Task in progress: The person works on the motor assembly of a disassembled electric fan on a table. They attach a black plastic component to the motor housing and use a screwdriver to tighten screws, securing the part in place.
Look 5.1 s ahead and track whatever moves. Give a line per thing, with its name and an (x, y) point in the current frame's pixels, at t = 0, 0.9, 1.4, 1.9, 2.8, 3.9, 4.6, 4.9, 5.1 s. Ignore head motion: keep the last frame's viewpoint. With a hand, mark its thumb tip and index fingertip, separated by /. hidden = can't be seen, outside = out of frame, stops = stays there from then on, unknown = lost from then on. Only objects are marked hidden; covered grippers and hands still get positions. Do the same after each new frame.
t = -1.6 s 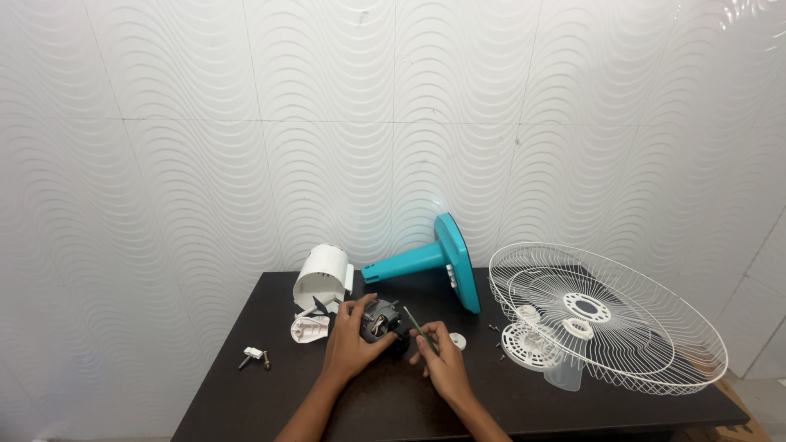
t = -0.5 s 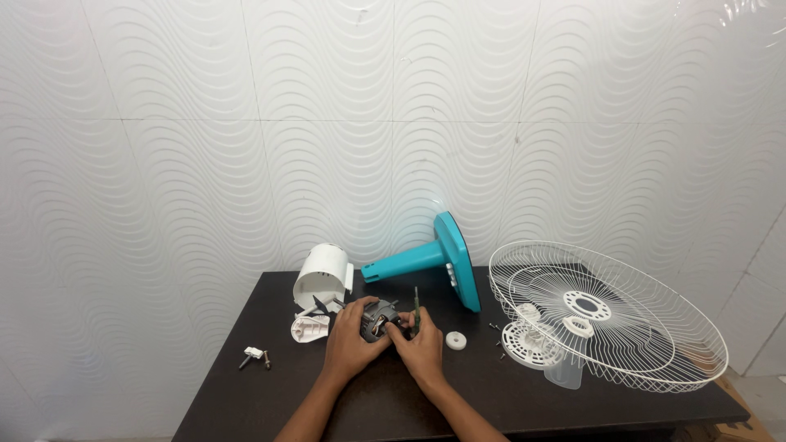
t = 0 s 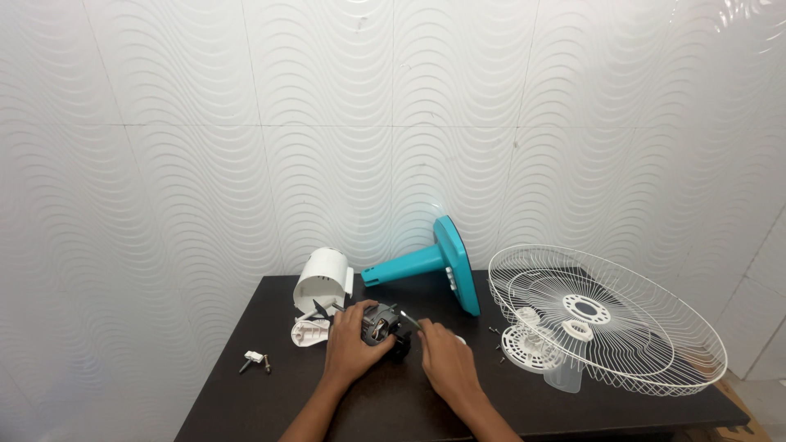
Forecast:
right hand: (421, 333)/(424, 329) (424, 341)/(424, 333) (424, 341)/(423, 333) (426, 342)/(425, 335) (435, 348)/(425, 326) (439, 347)/(425, 325) (421, 348)/(420, 331) (417, 348)/(420, 338) (416, 342)/(421, 341)

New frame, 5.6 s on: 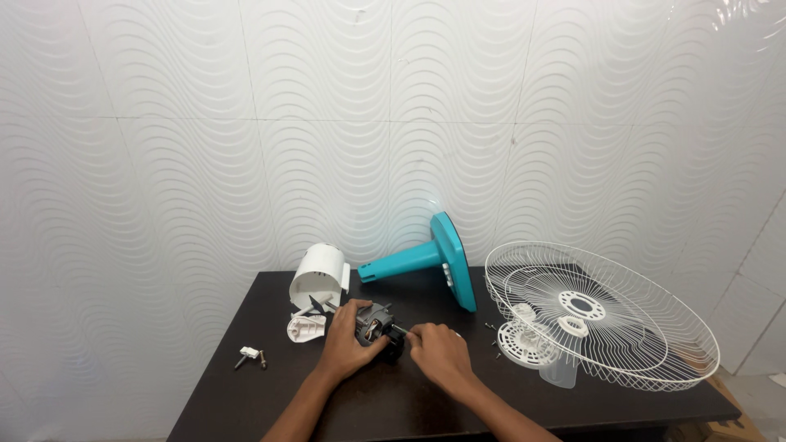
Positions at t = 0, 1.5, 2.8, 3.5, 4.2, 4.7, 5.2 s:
grey fan motor with black plastic bracket: (378, 325) (373, 316) (366, 309) (375, 317) stops
green-handled screwdriver: (409, 334) (478, 367) hidden (483, 377) stops
small metal screw: (497, 355) hidden (437, 335) (385, 321) (385, 323) stops
left hand: (387, 338)/(369, 304) (378, 328)/(363, 293) (362, 313)/(358, 291) (382, 330)/(371, 301) (385, 339)/(373, 306) stops
right hand: (410, 335)/(412, 340) (486, 358)/(492, 360) (437, 340)/(438, 333) (386, 322)/(389, 314) (387, 326)/(391, 320) (389, 331)/(392, 325) (394, 332)/(391, 327)

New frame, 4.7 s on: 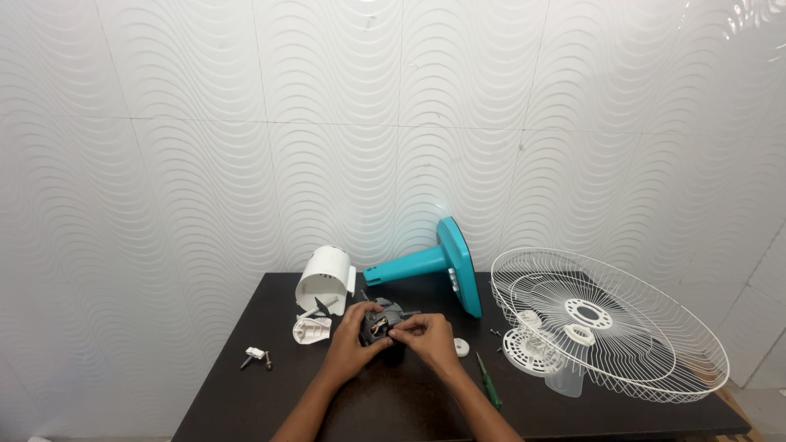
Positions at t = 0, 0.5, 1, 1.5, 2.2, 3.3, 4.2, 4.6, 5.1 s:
green-handled screwdriver: (488, 382) (488, 382) (488, 382) (488, 382) (488, 382) (427, 322) (421, 327) stops
left hand: (391, 342)/(379, 309) (391, 342)/(378, 309) (391, 343)/(379, 309) (389, 342)/(378, 308) (392, 341)/(379, 308) (394, 339)/(367, 292) stops
right hand: (393, 334)/(397, 328) (399, 335)/(396, 330) (395, 333)/(395, 329) (395, 333)/(397, 328) (426, 339)/(436, 344) (429, 331)/(428, 320) (425, 337)/(423, 325) (425, 338)/(423, 325) (433, 340)/(430, 326)

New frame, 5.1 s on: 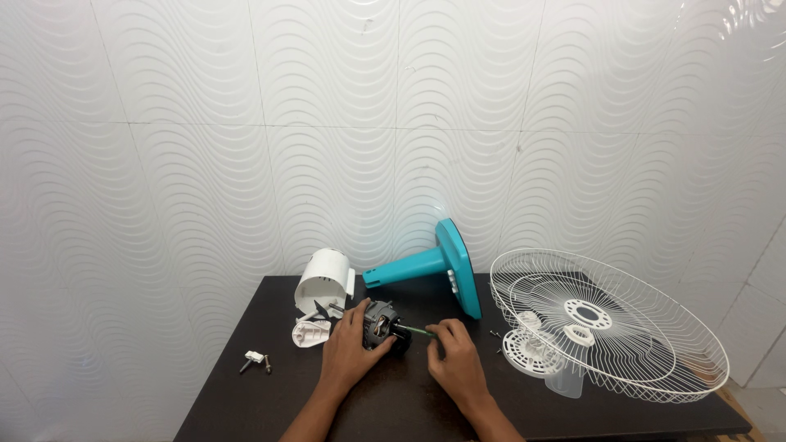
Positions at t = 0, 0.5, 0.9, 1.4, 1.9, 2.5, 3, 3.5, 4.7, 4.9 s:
right hand: (433, 342)/(429, 328) (431, 340)/(429, 323) (431, 338)/(432, 329) (430, 345)/(434, 333) (432, 333)/(434, 329) (430, 339)/(434, 331) (430, 335)/(433, 330) (428, 336)/(432, 340) stops

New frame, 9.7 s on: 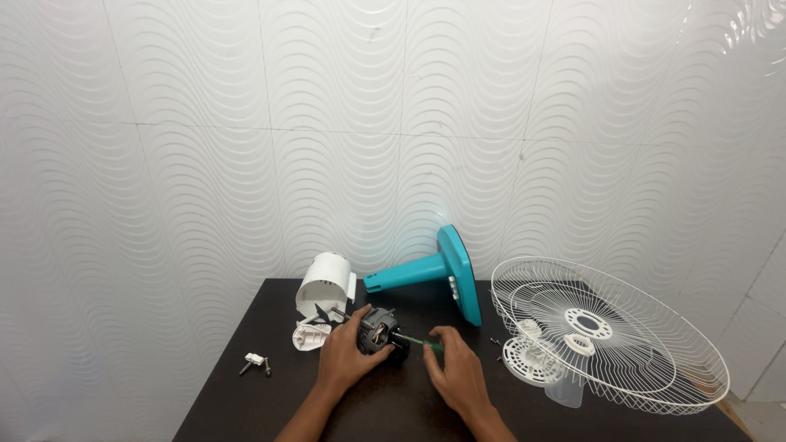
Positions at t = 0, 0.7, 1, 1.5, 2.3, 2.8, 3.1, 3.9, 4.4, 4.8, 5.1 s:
grey fan motor with black plastic bracket: (381, 331) (381, 329) (381, 328) (381, 324) (380, 318) stops
green-handled screwdriver: (424, 343) (423, 340) (424, 342) (421, 338) (420, 329) stops
left hand: (391, 349)/(369, 305) (391, 346)/(370, 303) (391, 347)/(369, 303) (391, 342)/(369, 298) (391, 335)/(367, 292) (391, 334)/(366, 290) (390, 333)/(366, 288) stops
right hand: (426, 348)/(434, 341) (427, 347)/(432, 343) (427, 342)/(429, 347) (422, 340)/(431, 339) (426, 336)/(431, 328) (426, 330)/(429, 331) (420, 336)/(428, 325) stops

